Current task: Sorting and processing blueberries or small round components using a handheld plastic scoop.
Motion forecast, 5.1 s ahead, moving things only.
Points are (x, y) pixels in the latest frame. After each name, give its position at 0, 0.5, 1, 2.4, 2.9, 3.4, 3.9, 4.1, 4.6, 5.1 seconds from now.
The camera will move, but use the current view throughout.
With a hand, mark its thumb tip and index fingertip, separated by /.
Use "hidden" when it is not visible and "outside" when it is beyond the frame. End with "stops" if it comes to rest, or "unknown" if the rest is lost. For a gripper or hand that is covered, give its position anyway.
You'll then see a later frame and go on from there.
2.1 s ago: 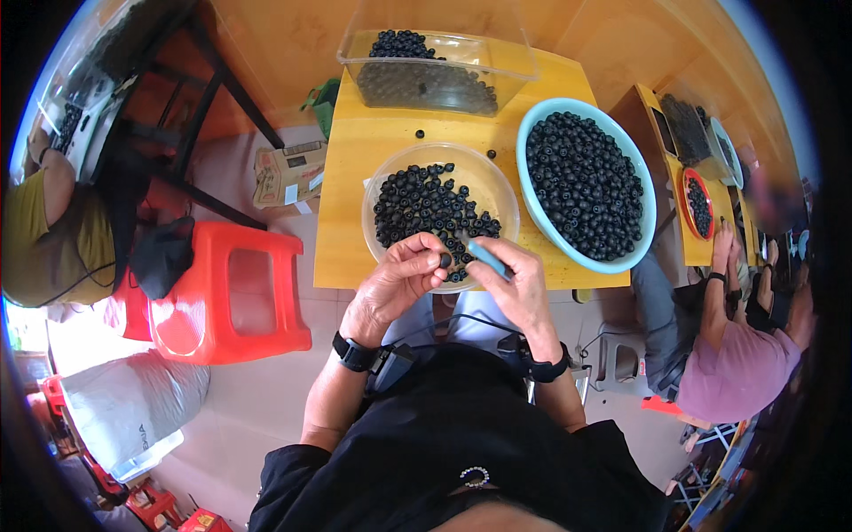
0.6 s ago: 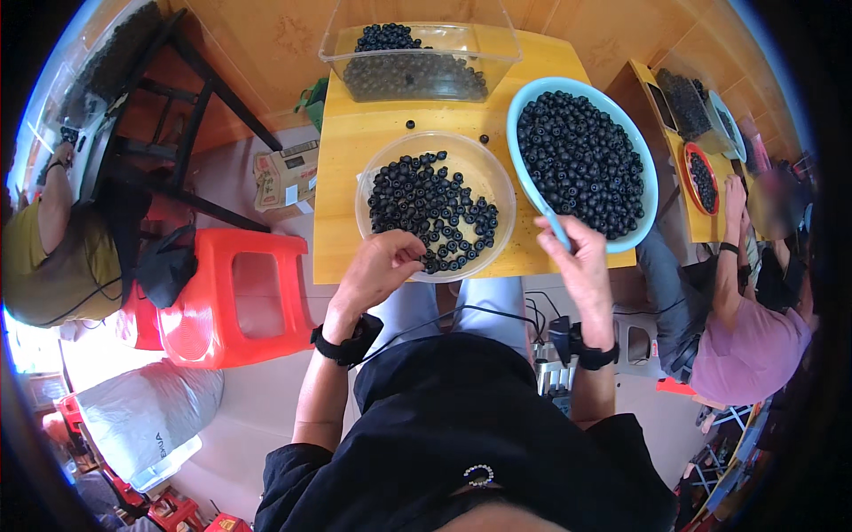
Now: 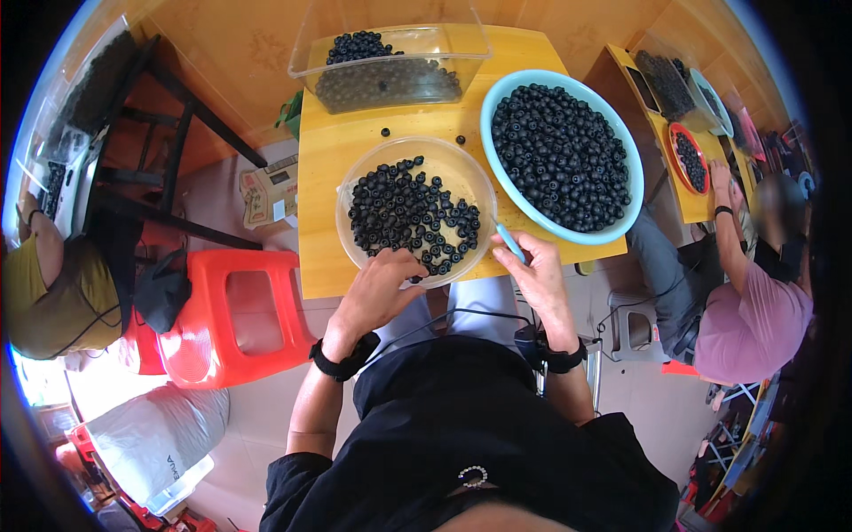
small blue-handled knife: (510, 242) (503, 245) (479, 245) (466, 230) (449, 261) (626, 130) (622, 163) (544, 222) (513, 236) (478, 260)
small black bead: hidden (423, 254) (416, 242) (405, 276) (436, 266) hidden hidden hidden hidden hidden
small black bead: hidden hidden hidden hidden hidden hidden hidden (413, 274) (413, 278) (423, 249)
left hand: (421, 288)/(423, 276) (416, 258)/(419, 246) (409, 245)/(415, 226) (392, 266)/(397, 258) (422, 265)/(424, 248) (406, 270)/(405, 255) (414, 275)/(418, 266) (416, 283)/(419, 267) (412, 288)/(417, 272) (423, 260)/(425, 242)
right hand: (496, 252)/(493, 239) (489, 257)/(486, 243) (472, 261)/(470, 247) (461, 244)/(461, 229) (434, 282)/(433, 261) (619, 142)/(625, 136) (604, 175)/(604, 160) (531, 231)/(529, 218) (503, 243)/(501, 230) (468, 271)/(468, 254)

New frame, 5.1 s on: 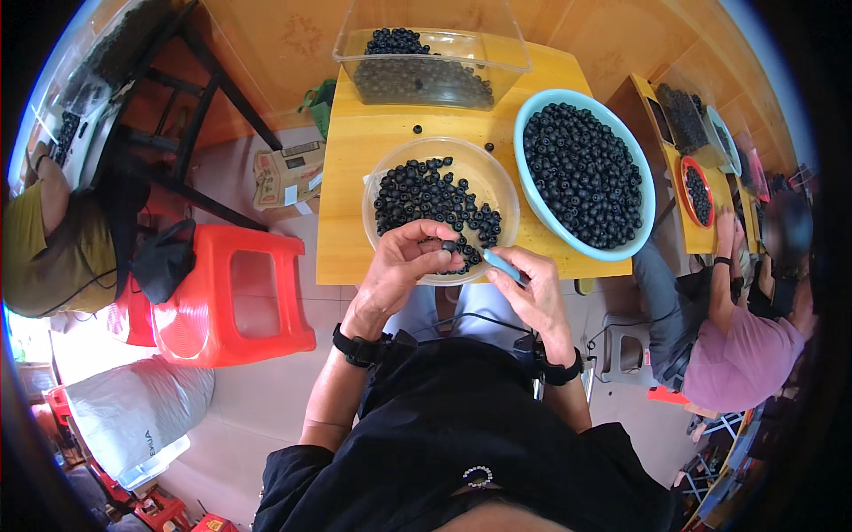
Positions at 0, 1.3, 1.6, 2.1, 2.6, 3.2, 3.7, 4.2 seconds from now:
small blue-handled knife: (499, 263) (489, 236) (493, 249) (498, 262) (656, 209) (604, 234) (525, 257) (517, 258)
small black bead: (449, 246) (437, 274) (439, 264) hidden hidden hidden hidden hidden
left hand: (448, 257)/(451, 240) (426, 265)/(431, 257) (429, 262)/(431, 252) (443, 266)/(443, 251) (405, 243)/(407, 239) (399, 248)/(400, 238) (430, 267)/(426, 264) (425, 250)/(425, 243)
right hand: (489, 273)/(489, 256) (484, 249)/(487, 240) (479, 259)/(484, 244) (491, 273)/(495, 254) (648, 212)/(656, 208) (595, 236)/(601, 224) (516, 264)/(521, 252) (509, 262)/(512, 251)

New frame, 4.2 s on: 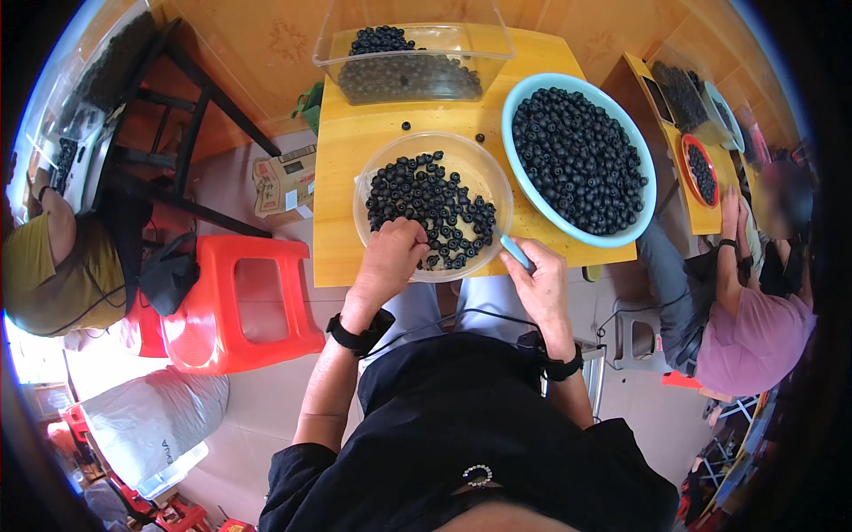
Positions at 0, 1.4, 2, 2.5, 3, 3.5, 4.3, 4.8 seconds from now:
small blue-handled knife: (514, 250) (460, 259) (477, 251) (499, 255) (652, 189) (616, 218) (540, 244) (535, 246)
left hand: (421, 247)/(420, 240) (423, 245)/(427, 239) (425, 256)/(428, 248) (437, 255)/(431, 251) (417, 232)/(419, 238) (437, 249)/(436, 242) (452, 250)/(452, 241) (448, 244)/(451, 234)
right hand: (505, 254)/(508, 243) (456, 268)/(459, 252) (462, 267)/(464, 245) (489, 266)/(496, 247) (646, 198)/(654, 192) (603, 219)/(611, 206) (531, 247)/(535, 239) (524, 247)/(527, 240)

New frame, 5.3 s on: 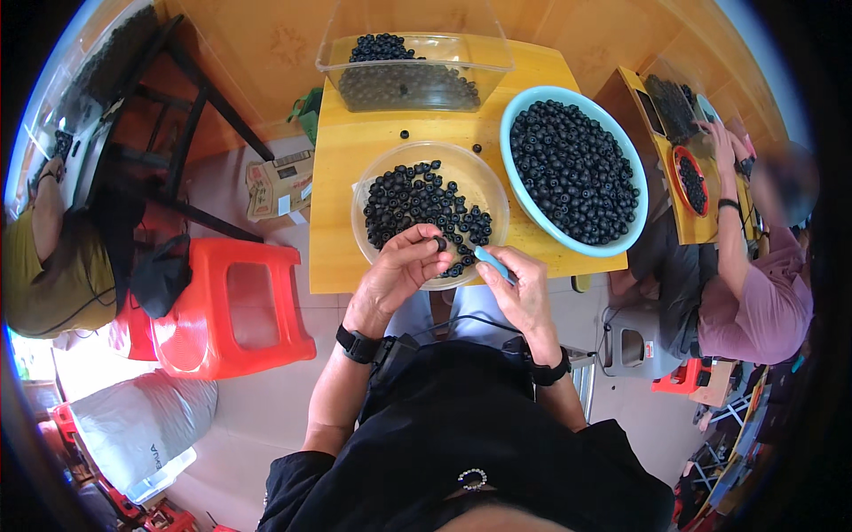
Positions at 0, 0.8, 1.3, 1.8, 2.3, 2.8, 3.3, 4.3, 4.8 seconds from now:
small blue-handled knife: (490, 261) (467, 266) (473, 252) (468, 261) (607, 157) (646, 162) (544, 255) (485, 268) (464, 267)
small black bead: (439, 243) (442, 250) (433, 267) (442, 265) hidden hidden hidden hidden hidden
left hand: (430, 242)/(438, 232) (431, 248)/(438, 240) (424, 264)/(431, 257) (437, 260)/(435, 247) (421, 249)/(422, 245) (412, 251)/(415, 250) (450, 276)/(450, 264) (427, 249)/(434, 240) (428, 252)/(436, 242)
right hand: (480, 267)/(483, 254) (461, 274)/(464, 261) (471, 264)/(473, 248) (453, 276)/(455, 255) (589, 170)/(591, 159) (631, 170)/(630, 159) (529, 260)/(525, 249) (478, 274)/(477, 258) (461, 276)/(462, 264)

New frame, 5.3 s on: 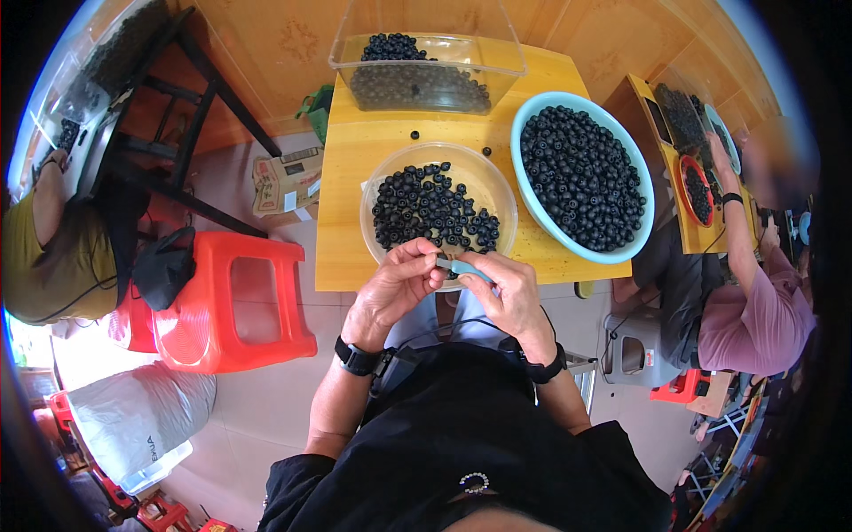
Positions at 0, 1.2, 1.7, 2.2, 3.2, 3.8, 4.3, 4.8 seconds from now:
small blue-handled knife: (465, 269) (636, 227) (654, 198) (551, 261) (511, 269) (487, 270) (474, 270) (476, 256)
small black bead: hidden hidden hidden hidden (449, 249) (449, 252) (450, 253) (443, 265)
right hand: (464, 278)/(464, 260) (617, 230)/(626, 219) (646, 204)/(654, 192) (541, 263)/(545, 250) (504, 272)/(505, 263) (478, 277)/(481, 265) (471, 277)/(472, 265) (480, 259)/(483, 249)

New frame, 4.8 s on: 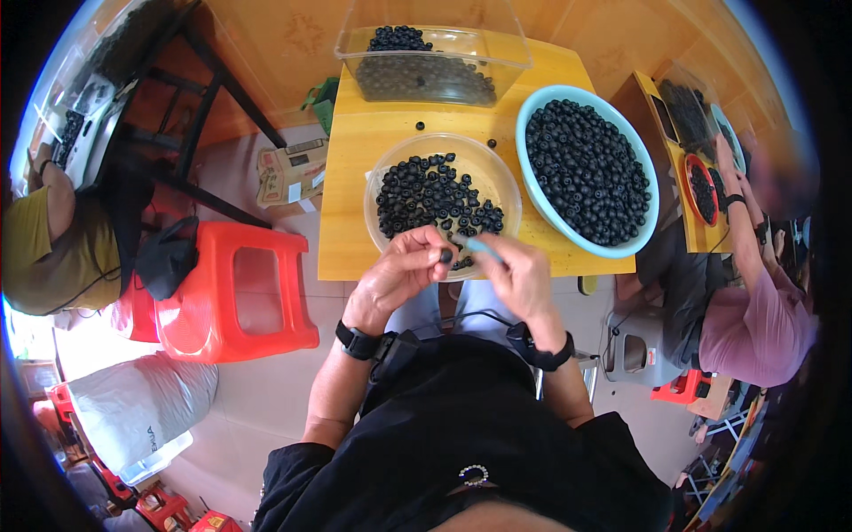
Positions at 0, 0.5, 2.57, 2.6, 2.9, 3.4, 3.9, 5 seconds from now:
small blue-handled knife: (479, 247) (495, 251) (550, 252) (549, 252) (541, 253) (538, 253) (496, 258) (521, 236)
small black bead: hidden hidden hidden hidden hidden hidden (453, 237) (446, 263)
left hand: (435, 250)/(440, 243) (434, 248)/(436, 240) (441, 228)/(443, 219) (441, 228)/(443, 220) (443, 225)/(447, 222) (440, 231)/(448, 219) (440, 232)/(452, 223) (436, 252)/(444, 250)
right hand: (483, 250)/(486, 240) (473, 262)/(479, 242) (538, 250)/(538, 242) (537, 250)/(537, 243) (529, 254)/(529, 247) (526, 254)/(525, 248) (490, 265)/(489, 248) (512, 238)/(514, 228)

